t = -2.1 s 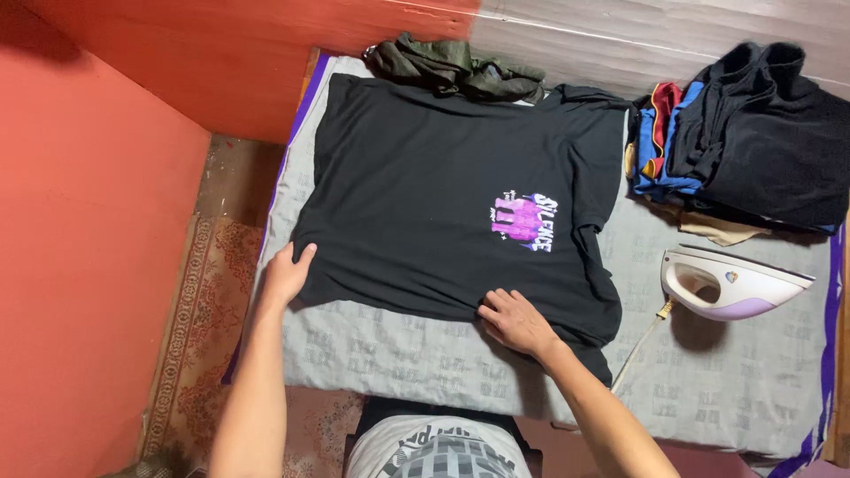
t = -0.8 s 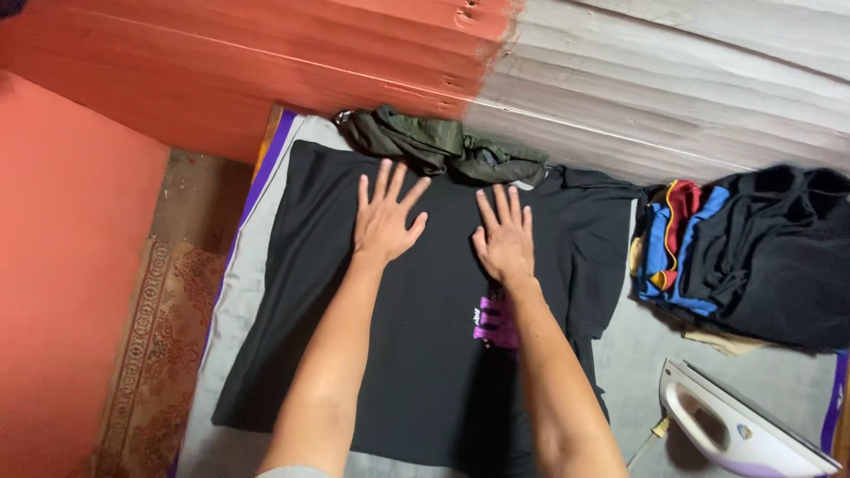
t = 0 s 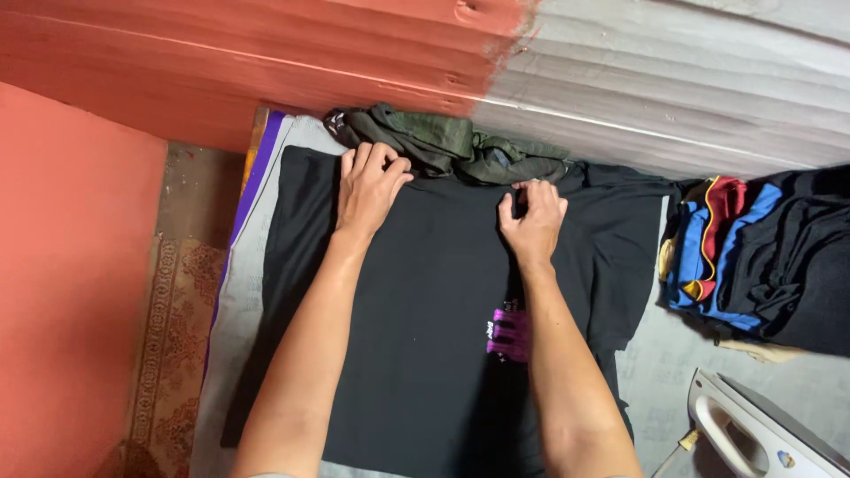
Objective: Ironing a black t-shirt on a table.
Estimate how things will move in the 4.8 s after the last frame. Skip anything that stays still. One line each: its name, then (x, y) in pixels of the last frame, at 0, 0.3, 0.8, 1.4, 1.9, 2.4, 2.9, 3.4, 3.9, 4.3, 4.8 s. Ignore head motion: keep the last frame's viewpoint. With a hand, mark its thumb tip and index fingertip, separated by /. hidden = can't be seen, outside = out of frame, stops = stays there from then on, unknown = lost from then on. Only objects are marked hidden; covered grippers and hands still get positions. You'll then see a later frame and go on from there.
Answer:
black t-shirt with purple print: (438, 319) (436, 321) (435, 318) (433, 311) (427, 309) (426, 301) (434, 314) (425, 310) (441, 321) stops
left hand: (413, 175)/(406, 166) (408, 167)/(406, 162) (351, 164)/(344, 150) (309, 138)/(295, 128) (393, 194)/(377, 154) (413, 248)/(400, 206) (446, 319)/(438, 280) (447, 320)/(438, 281) (446, 321)/(439, 281) (447, 317)/(439, 276) (447, 322)/(439, 284)
right hand: (506, 197)/(514, 190) (513, 186)/(518, 187) (512, 200)/(518, 198) (500, 218)/(502, 183) (509, 239)/(508, 201) (598, 309)/(629, 296) (629, 300)/(643, 296) (613, 233)/(622, 232) (578, 214)/(600, 192) (574, 198)/(599, 175) (594, 325)/(622, 294)

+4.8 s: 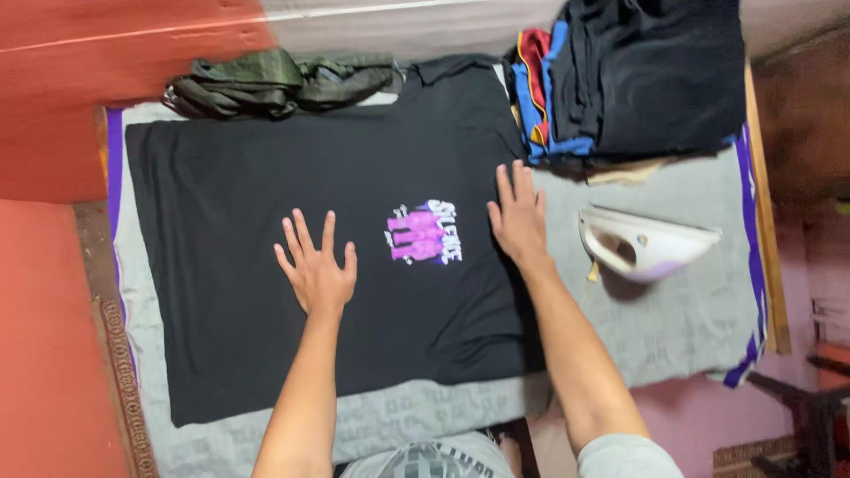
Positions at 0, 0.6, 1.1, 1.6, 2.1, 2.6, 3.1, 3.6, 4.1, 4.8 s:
black t-shirt with purple print: (339, 246) (346, 232) (347, 242) (336, 248) (336, 271) (342, 249) (348, 244) (348, 258) (345, 249) (353, 240)
left hand: (351, 246)/(330, 213) (371, 293)/(356, 255) (376, 292)/(359, 255) (408, 350)/(403, 327) (393, 374)/(395, 361) (407, 378)/(416, 363) (408, 383)/(417, 368) (398, 352)/(406, 326) (371, 313)/(360, 276) (215, 351)/(175, 353)
right hand: (488, 207)/(500, 170) (547, 263)/(554, 257) (548, 287)/(557, 262) (512, 318)/(511, 280) (573, 302)/(574, 295) (533, 307)/(556, 281) (540, 288)/(555, 279) (464, 303)/(464, 275) (484, 277)/(501, 243) (369, 333)/(349, 300)

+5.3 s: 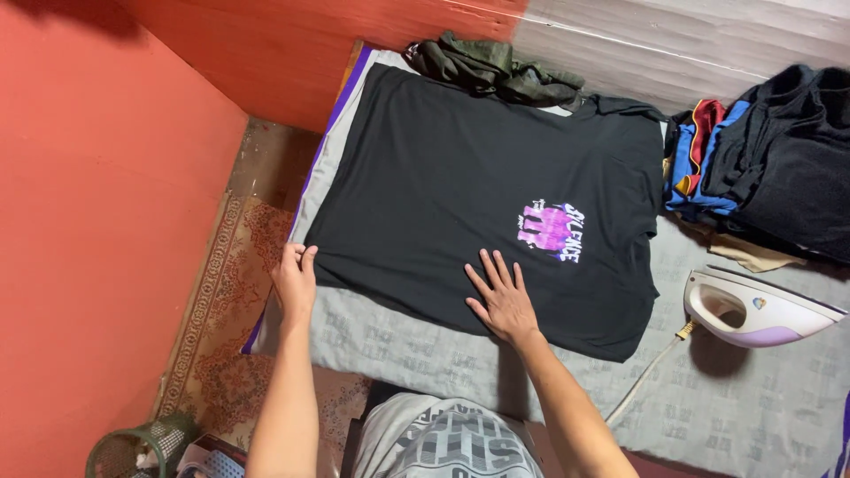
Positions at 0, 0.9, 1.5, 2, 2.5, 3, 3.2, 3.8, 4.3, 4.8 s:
left hand: (313, 247)/(302, 250) (406, 240)/(402, 207) (409, 162)/(386, 125) (430, 117)/(413, 79) (437, 132)/(422, 98) (453, 172)/(443, 139) (454, 175)/(442, 142) (453, 173)/(449, 147) (451, 221)/(451, 213) (458, 223)/(456, 222)
right hand: (467, 301)/(468, 265) (484, 283)/(485, 247) (533, 222)/(543, 194) (536, 213)/(552, 188) (540, 203)/(552, 173) (612, 212)/(642, 188) (609, 184)/(634, 161) (582, 217)/(593, 188) (597, 270)/(609, 244) (569, 271)/(583, 245)

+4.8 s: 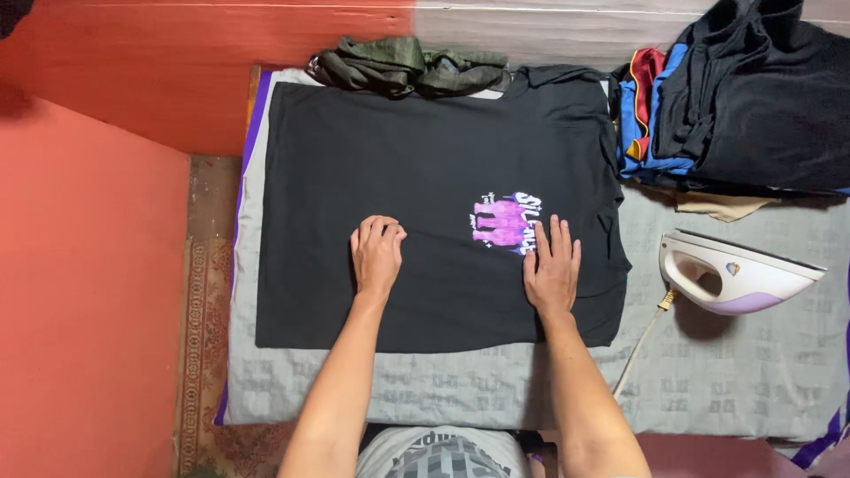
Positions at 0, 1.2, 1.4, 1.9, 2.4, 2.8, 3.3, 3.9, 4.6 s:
white and lilac iron: (736, 274) (736, 274) (736, 274) (736, 274) (737, 260) (710, 254) (572, 238) (570, 175) (586, 156)
left hand: (403, 230)/(401, 229) (390, 234)/(374, 200) (419, 270)/(405, 231) (447, 273)/(441, 250) (683, 288)/(775, 274) (657, 260)/(737, 228) (516, 235)/(524, 202) (505, 227)/(497, 190) (481, 209)/(470, 171)
right hand: (530, 252)/(539, 223) (520, 261)/(542, 229) (515, 291)/(537, 254) (646, 284)/(652, 284) (706, 302)/(745, 290) (740, 274)/(759, 268) (586, 216)/(599, 221) (576, 181)/(586, 132) (598, 153)/(601, 108)

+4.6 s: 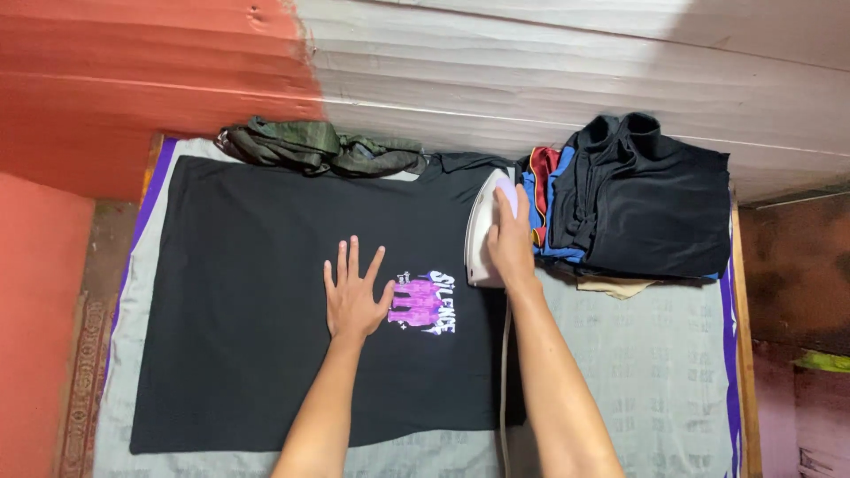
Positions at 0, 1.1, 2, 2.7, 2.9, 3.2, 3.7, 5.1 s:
white and lilac iron: (491, 228) (492, 213) (484, 295) (500, 272) (495, 293) (496, 298) (492, 324) (503, 244)
left hand: (392, 281)/(381, 244) (386, 277)/(379, 241) (389, 280)/(381, 245) (409, 347)/(402, 304) (409, 344)/(401, 304) (410, 345)/(403, 304) (412, 342)/(403, 300) (408, 311)/(404, 275)
right hand: (498, 229)/(496, 190) (500, 217)/(499, 172) (492, 310)/(485, 269) (512, 285)/(507, 251) (506, 307)/(504, 267) (511, 313)/(502, 278) (509, 341)/(498, 305) (512, 248)/(509, 209)

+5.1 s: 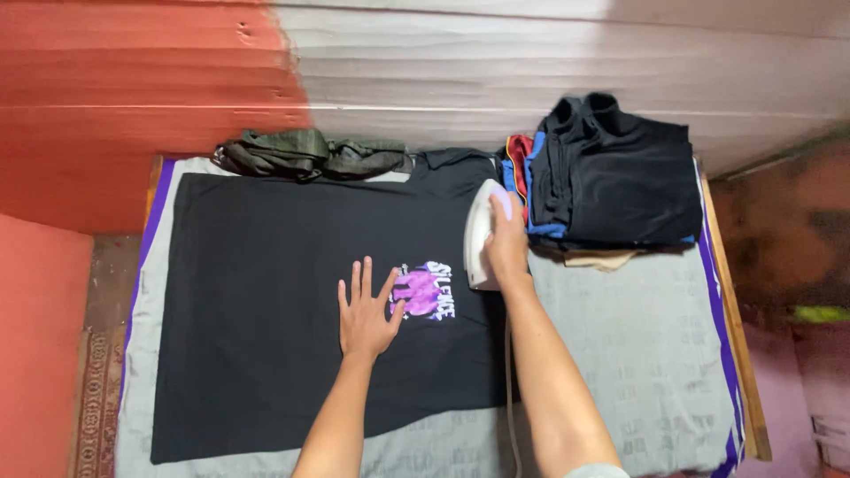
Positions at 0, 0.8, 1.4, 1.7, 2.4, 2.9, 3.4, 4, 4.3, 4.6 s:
white and lilac iron: (487, 234) (471, 264) (475, 304) (514, 331) (515, 333) (482, 351) (505, 330) (425, 240) (431, 228) (427, 228)
left hand: (403, 301)/(395, 267) (400, 299)/(391, 266) (403, 304)/(396, 273) (417, 337)/(408, 296) (415, 346)/(410, 308) (414, 346)/(409, 308) (396, 320)/(387, 289) (360, 290)/(351, 254) (354, 287)/(345, 251) (361, 247)/(353, 218)
right hand: (494, 232)/(487, 196) (482, 269)/(472, 228) (489, 301)/(479, 268) (523, 336)/(508, 294) (527, 330)/(516, 294) (499, 362)/(478, 318) (519, 339)/(518, 289) (440, 245)/(424, 203) (450, 242)/(438, 196) (445, 235)/(436, 191)

